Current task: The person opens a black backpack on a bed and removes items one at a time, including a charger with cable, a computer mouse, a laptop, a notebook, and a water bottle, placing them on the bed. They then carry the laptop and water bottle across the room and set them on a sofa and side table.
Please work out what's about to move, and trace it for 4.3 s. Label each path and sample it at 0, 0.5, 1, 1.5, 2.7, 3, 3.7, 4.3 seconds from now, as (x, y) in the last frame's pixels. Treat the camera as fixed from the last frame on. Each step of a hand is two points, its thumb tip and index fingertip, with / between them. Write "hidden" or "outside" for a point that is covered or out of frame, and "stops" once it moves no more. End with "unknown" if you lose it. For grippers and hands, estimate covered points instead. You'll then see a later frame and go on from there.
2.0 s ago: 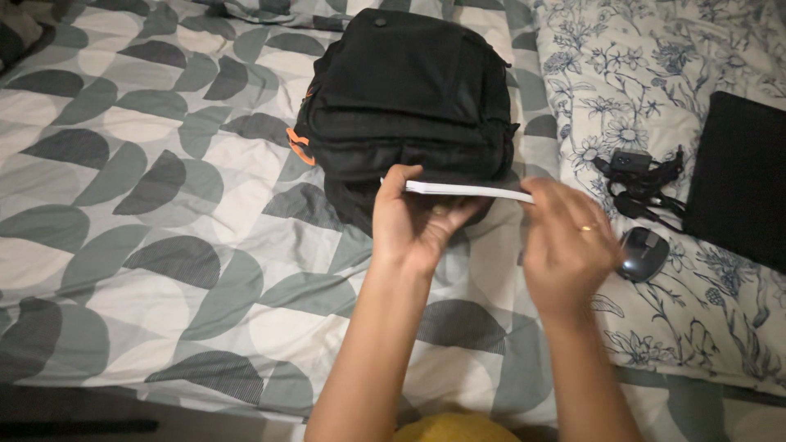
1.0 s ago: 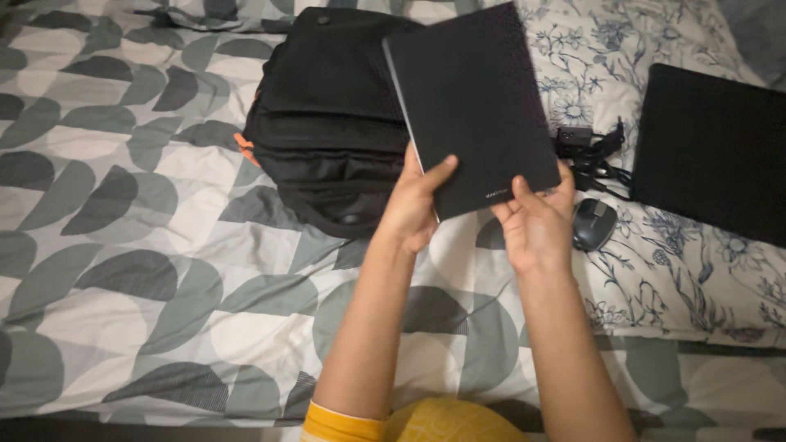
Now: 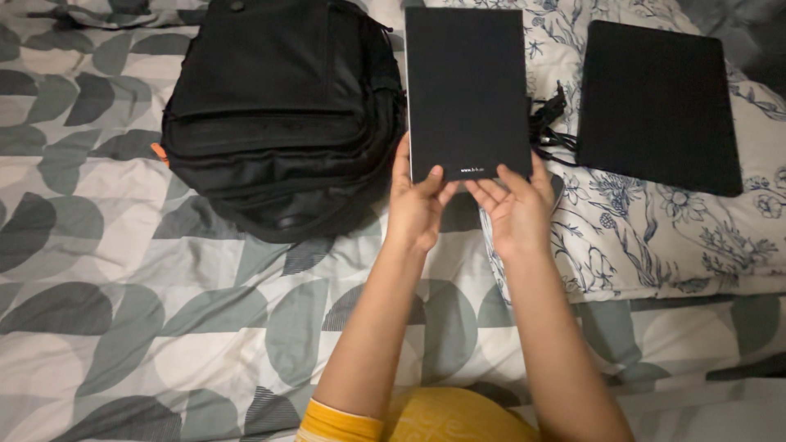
black notebook: (468, 95) (519, 114) (450, 137) (456, 161) (434, 160) stops
dark water bottle with orange trim: (160, 150) (160, 150) (160, 150) (160, 150) (160, 150) (160, 150) (160, 150) (190, 120)
left hand: (440, 171)/(414, 132) (483, 185)/(462, 149) (429, 197)/(409, 170) (424, 213)/(400, 193) (409, 207)/(395, 189) (402, 197)/(399, 199) (169, 162)/(160, 165) (215, 137)/(214, 149)
right hand: (501, 169)/(515, 141) (541, 188)/(563, 163) (480, 196)/(493, 172) (477, 215)/(503, 196) (421, 223)/(421, 208) (406, 214)/(398, 193) (165, 217)/(141, 189) (168, 197)/(147, 163)

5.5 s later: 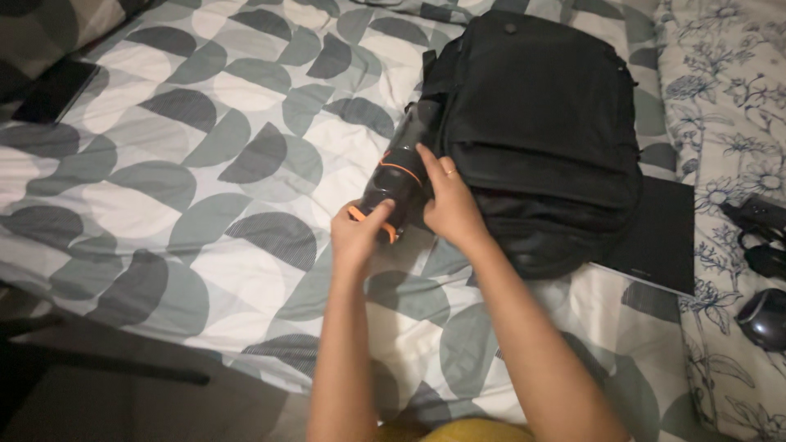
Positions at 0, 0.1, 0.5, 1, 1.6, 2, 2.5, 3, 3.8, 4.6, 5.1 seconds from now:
dark water bottle with orange trim: (403, 168) (395, 174) (395, 164) (514, 204) (733, 233) outside outside outside outside (775, 282) (765, 284)
left hand: (388, 202)/(377, 203) (379, 207)/(368, 205) (358, 206)/(352, 202) (447, 223)/(440, 224) (666, 220)/(655, 202) (770, 291)/(734, 196) outside/(741, 220) outside outside/(730, 232) (693, 325)/(654, 267) (698, 328)/(644, 269)
right hand: (436, 201)/(420, 144) (432, 204)/(418, 145) (431, 212)/(439, 142) (528, 197)/(575, 142) (645, 229)/(747, 204) (666, 255)/(736, 235) (701, 279)/outside outside outside outside outside

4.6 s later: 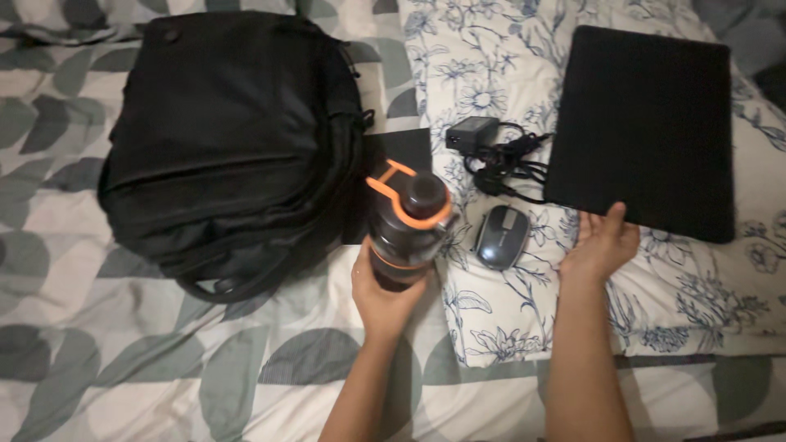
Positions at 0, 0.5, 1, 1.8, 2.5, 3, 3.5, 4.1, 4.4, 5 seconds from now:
dark water bottle with orange trim: (407, 230) (393, 236) (397, 245) (393, 240) (384, 251) (389, 234) stops
black laptop: (642, 131) (642, 131) (642, 131) (642, 131) (642, 131) (642, 131) (642, 131) (642, 131) (644, 138) (733, 64)
left hand: (428, 273)/(374, 234) (429, 276)/(369, 237) (430, 283)/(366, 248) (416, 283)/(364, 252) (390, 266)/(369, 240) (411, 305)/(357, 252) (425, 328)/(391, 310) (587, 239)/(577, 240) (582, 206)/(562, 209) (666, 137)/(637, 142)
right hand: (620, 204)/(612, 212) (608, 210)/(614, 213) (438, 282)/(473, 242) (378, 297)/(399, 263) (386, 278)/(425, 235) (381, 287)/(434, 232) (399, 305)/(451, 240) (630, 232)/(660, 232) (675, 216)/(658, 228) (762, 147)/(742, 153)

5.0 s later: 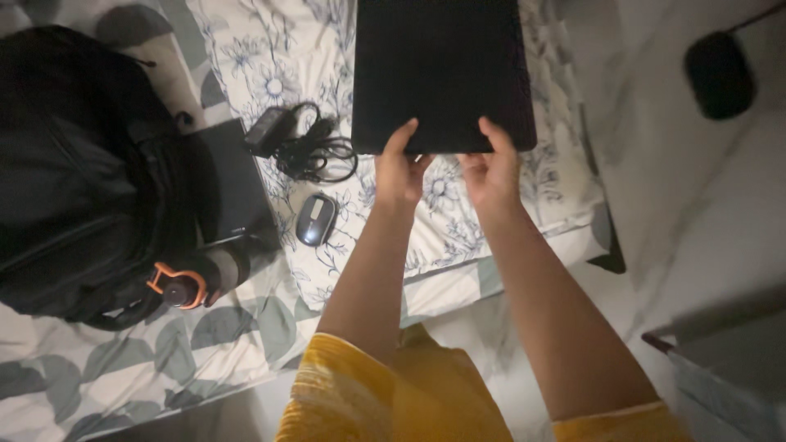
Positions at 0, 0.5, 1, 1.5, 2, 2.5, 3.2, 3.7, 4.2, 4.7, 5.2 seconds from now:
black laptop: (442, 64) outside outside outside outside outside outside outside outside outside outside
left hand: (413, 128)/(408, 119) (515, 129)/(497, 95) (781, 231)/(748, 167) outside outside outside outside outside outside outside outside
right hand: (484, 123)/(480, 121) (641, 149)/(637, 120) outside outside outside outside outside outside outside outside outside

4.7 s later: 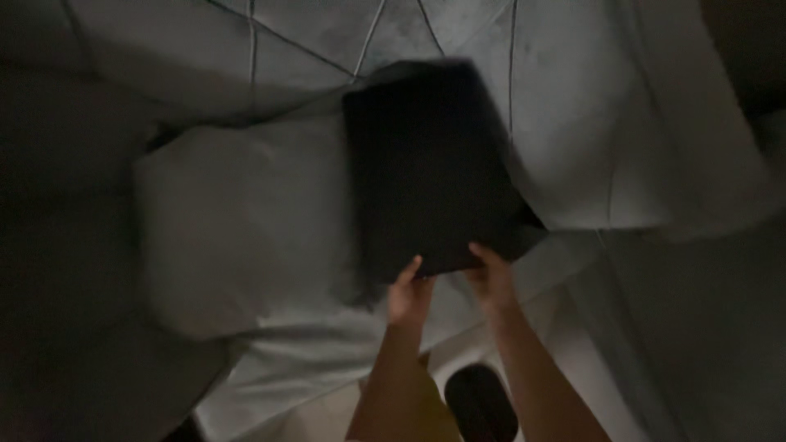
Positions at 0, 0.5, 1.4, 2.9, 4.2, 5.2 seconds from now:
black laptop: (430, 169) (418, 147) (427, 172) stops
left hand: (416, 257)/(409, 238) (407, 239)/(404, 240) (431, 233)/(427, 205) outside outside outside
right hand: (474, 248)/(476, 239) (460, 224)/(463, 234) (446, 227)/(458, 195) outside outside outside

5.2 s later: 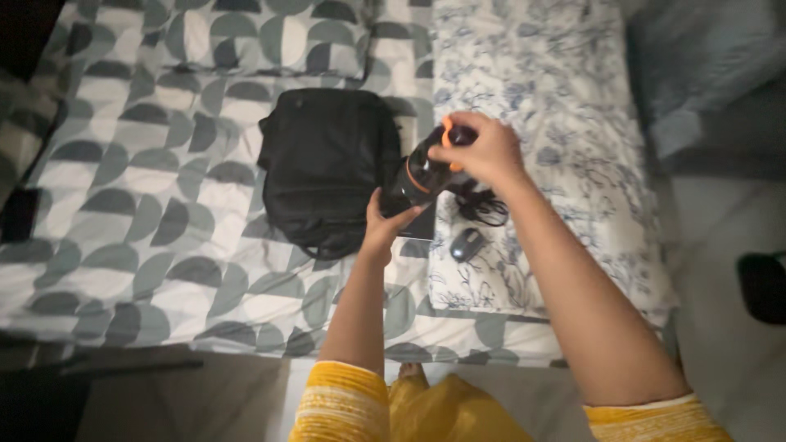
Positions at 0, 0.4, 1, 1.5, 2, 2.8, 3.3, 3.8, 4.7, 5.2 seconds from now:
dark water bottle with orange trim: (424, 172) (588, 148) outside outside outside outside outside outside outside outside
left hand: (419, 214)/(382, 187) (566, 222)/(535, 171) outside outside outside outside outside outside outside outside
right hand: (432, 153)/(450, 118) (601, 128)/(663, 75) outside outside outside outside outside outside outside outside

